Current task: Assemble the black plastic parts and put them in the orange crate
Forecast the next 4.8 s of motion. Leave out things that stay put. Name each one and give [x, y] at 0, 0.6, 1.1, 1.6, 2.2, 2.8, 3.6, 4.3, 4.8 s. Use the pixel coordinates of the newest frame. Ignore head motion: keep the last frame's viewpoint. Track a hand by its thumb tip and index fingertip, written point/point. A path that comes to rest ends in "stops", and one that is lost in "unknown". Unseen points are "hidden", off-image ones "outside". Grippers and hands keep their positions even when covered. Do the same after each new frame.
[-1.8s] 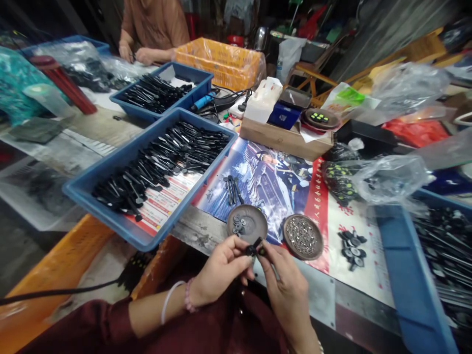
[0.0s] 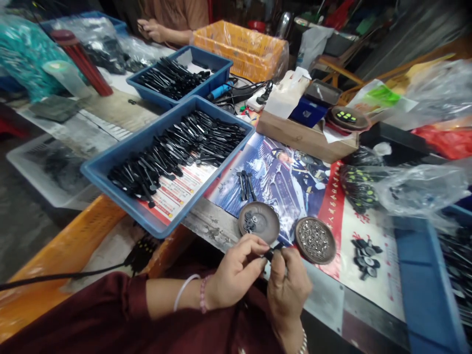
black plastic compass with green cap: [271, 254] [270, 253] [263, 251] [271, 254] [270, 255] [266, 252] [248, 231] [248, 238] [245, 248]
left hand: [265, 260]/[272, 257] [266, 258]/[266, 255] [263, 255]/[259, 251] [264, 260]/[263, 257] [261, 262]/[264, 261] [257, 260]/[262, 258] [246, 233]/[245, 227] [247, 252]/[248, 258] [242, 262]/[240, 268]
right hand: [279, 254]/[272, 263] [311, 244]/[301, 242] [275, 245]/[305, 234] [264, 252]/[263, 263] [263, 255]/[263, 271] [263, 252]/[265, 284] [237, 255]/[240, 270] [239, 264]/[238, 274] [244, 278]/[253, 296]

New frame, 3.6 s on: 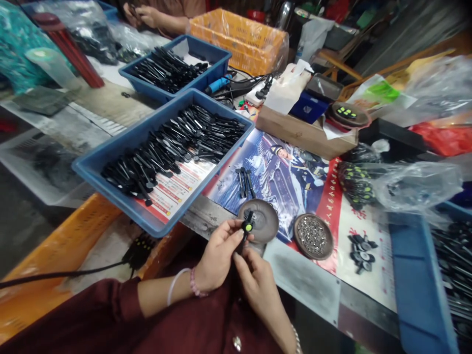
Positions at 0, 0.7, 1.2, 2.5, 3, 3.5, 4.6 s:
black plastic compass with green cap: [247, 229] [247, 236] [244, 246] [242, 237] [238, 239] [238, 239] [263, 256]
left hand: [245, 231]/[244, 224] [246, 249]/[247, 256] [241, 260]/[239, 266] [244, 248]/[243, 256] [229, 259]/[245, 252] [232, 261]/[245, 248] [261, 263]/[261, 254]
right hand: [236, 253]/[239, 268] [238, 262]/[237, 272] [243, 276]/[252, 292] [234, 260]/[229, 270] [244, 272]/[246, 288] [227, 270]/[225, 282] [271, 246]/[269, 249]

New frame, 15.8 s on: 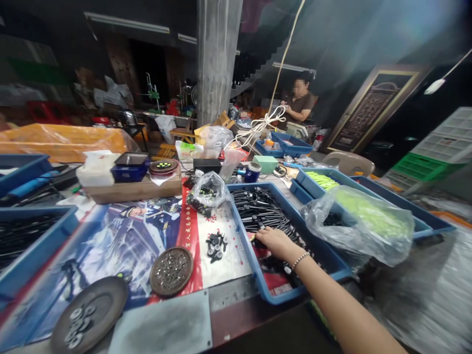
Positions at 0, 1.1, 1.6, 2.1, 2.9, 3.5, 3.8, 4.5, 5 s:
bunch of black plastic legs: hidden [269, 215] [230, 269] [215, 255] [204, 275] stops
right hand: [263, 243]/[258, 241] [267, 220]/[265, 219] [227, 270]/[228, 265] [204, 256]/[210, 255] [210, 262]/[212, 263] outside [100, 329]/[99, 326] [102, 323]/[95, 326] outside

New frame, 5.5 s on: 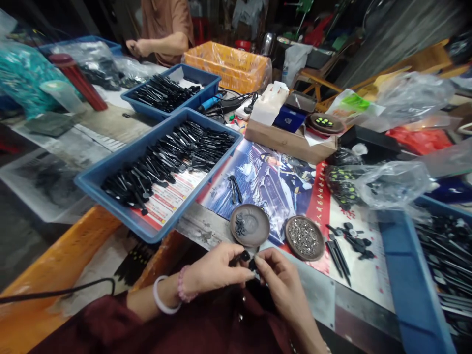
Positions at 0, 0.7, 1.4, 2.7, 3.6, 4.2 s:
black plastic compass head assembly: [248, 260] [246, 261] [248, 261] [249, 267] [236, 257] [247, 256]
left hand: [253, 275]/[247, 274] [251, 259]/[244, 259] [247, 268]/[246, 269] [250, 268]/[243, 265] [241, 262]/[232, 262] [256, 257]/[242, 259]
right hand: [256, 256]/[257, 266] [250, 254]/[250, 264] [250, 261]/[250, 266] [332, 251]/[326, 251] [246, 225]/[240, 219] [283, 240]/[278, 233]

